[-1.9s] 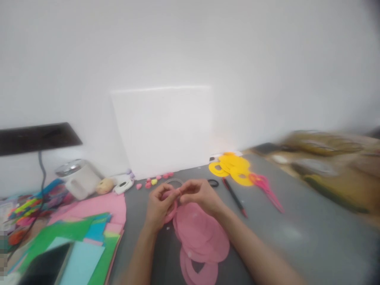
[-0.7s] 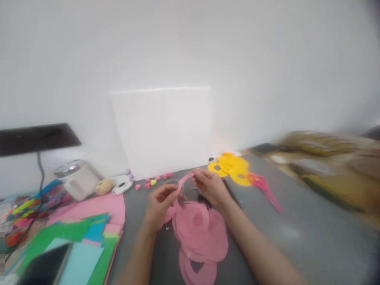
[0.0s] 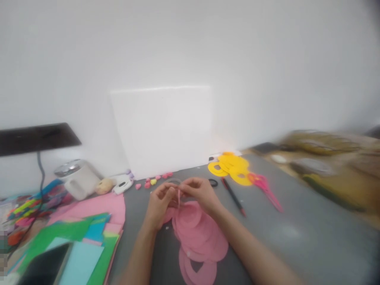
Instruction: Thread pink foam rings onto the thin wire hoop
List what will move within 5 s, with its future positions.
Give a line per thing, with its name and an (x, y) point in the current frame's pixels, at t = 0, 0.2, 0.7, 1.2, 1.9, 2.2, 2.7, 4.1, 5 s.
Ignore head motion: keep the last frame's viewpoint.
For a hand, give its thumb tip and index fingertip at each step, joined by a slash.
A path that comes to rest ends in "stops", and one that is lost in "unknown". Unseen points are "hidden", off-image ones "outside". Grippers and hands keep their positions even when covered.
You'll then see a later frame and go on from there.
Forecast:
pink spiral-cut craft strip: (179, 194) (180, 197) (179, 192) (179, 191) (180, 197) (180, 197) (179, 202) (179, 191) (178, 192)
left hand: (178, 189)/(177, 189) (184, 193)/(180, 192) (178, 189)/(177, 194) (178, 189)/(178, 193) (178, 190)/(179, 196) (180, 192)/(180, 193) (182, 197)/(183, 194) (179, 191)/(177, 182) (178, 190)/(180, 191)
right hand: (181, 187)/(181, 189) (181, 188)/(182, 188) (184, 184)/(182, 180) (183, 186)/(183, 179) (181, 194)/(182, 181) (179, 199)/(181, 184) (178, 209)/(179, 189) (185, 183)/(182, 184) (187, 181)/(191, 183)

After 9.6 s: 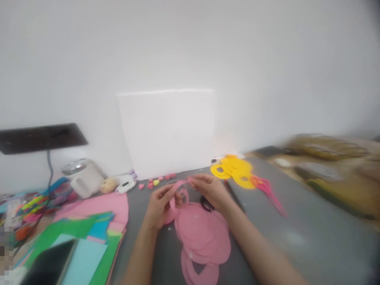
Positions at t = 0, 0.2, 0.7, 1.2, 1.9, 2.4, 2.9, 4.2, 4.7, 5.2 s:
pink spiral-cut craft strip: (180, 186) (180, 186) (180, 185) (180, 186) (180, 186) (182, 188) (182, 188) (184, 192) stops

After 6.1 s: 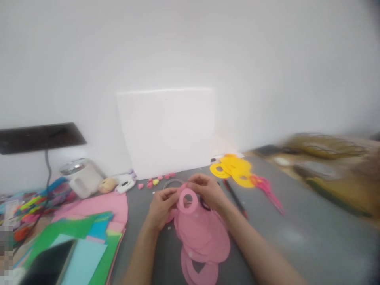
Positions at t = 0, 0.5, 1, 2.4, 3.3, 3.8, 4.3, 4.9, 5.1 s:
left hand: (183, 193)/(186, 189) (183, 193)/(186, 189) (181, 191)/(183, 187) (182, 193)/(186, 189) (183, 192)/(185, 189) (182, 193)/(182, 183) stops

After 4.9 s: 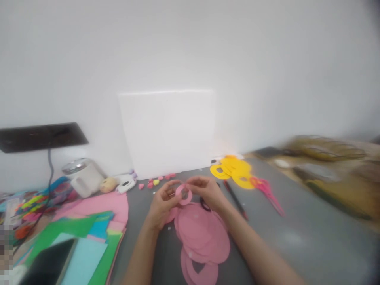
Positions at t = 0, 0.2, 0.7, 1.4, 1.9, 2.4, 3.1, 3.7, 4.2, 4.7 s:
left hand: (183, 194)/(180, 182) (184, 195)/(182, 183) (182, 194)/(180, 182) (180, 191)/(180, 184) (182, 193)/(181, 189) (184, 194)/(182, 193) (181, 190)/(180, 190) (180, 191)/(178, 190) (179, 189)/(177, 189) (186, 194)/(184, 193)
right hand: (188, 187)/(187, 185) (187, 189)/(187, 188) (188, 187)/(185, 184) (188, 187)/(184, 186) (185, 190)/(184, 189) (185, 194)/(184, 192) (185, 194)/(178, 191) (183, 195)/(175, 194) (183, 193)/(179, 188) (186, 191)/(186, 184)

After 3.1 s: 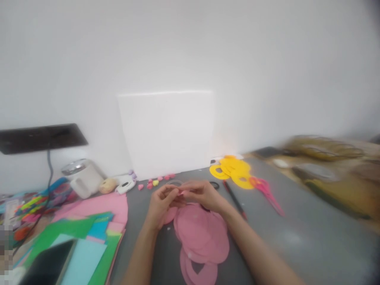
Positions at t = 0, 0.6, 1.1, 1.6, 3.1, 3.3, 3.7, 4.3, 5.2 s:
pink spiral-cut craft strip: (183, 193) (182, 194) (182, 191) (183, 193) (180, 192) (181, 191) (181, 190) (181, 189) (177, 187)
right hand: (184, 194)/(178, 192) (182, 196)/(174, 195) (182, 194)/(178, 189) (185, 192)/(186, 184) (181, 196)/(180, 188) (182, 195)/(179, 191) (179, 200)/(176, 187) (181, 193)/(177, 187) (178, 193)/(177, 198)

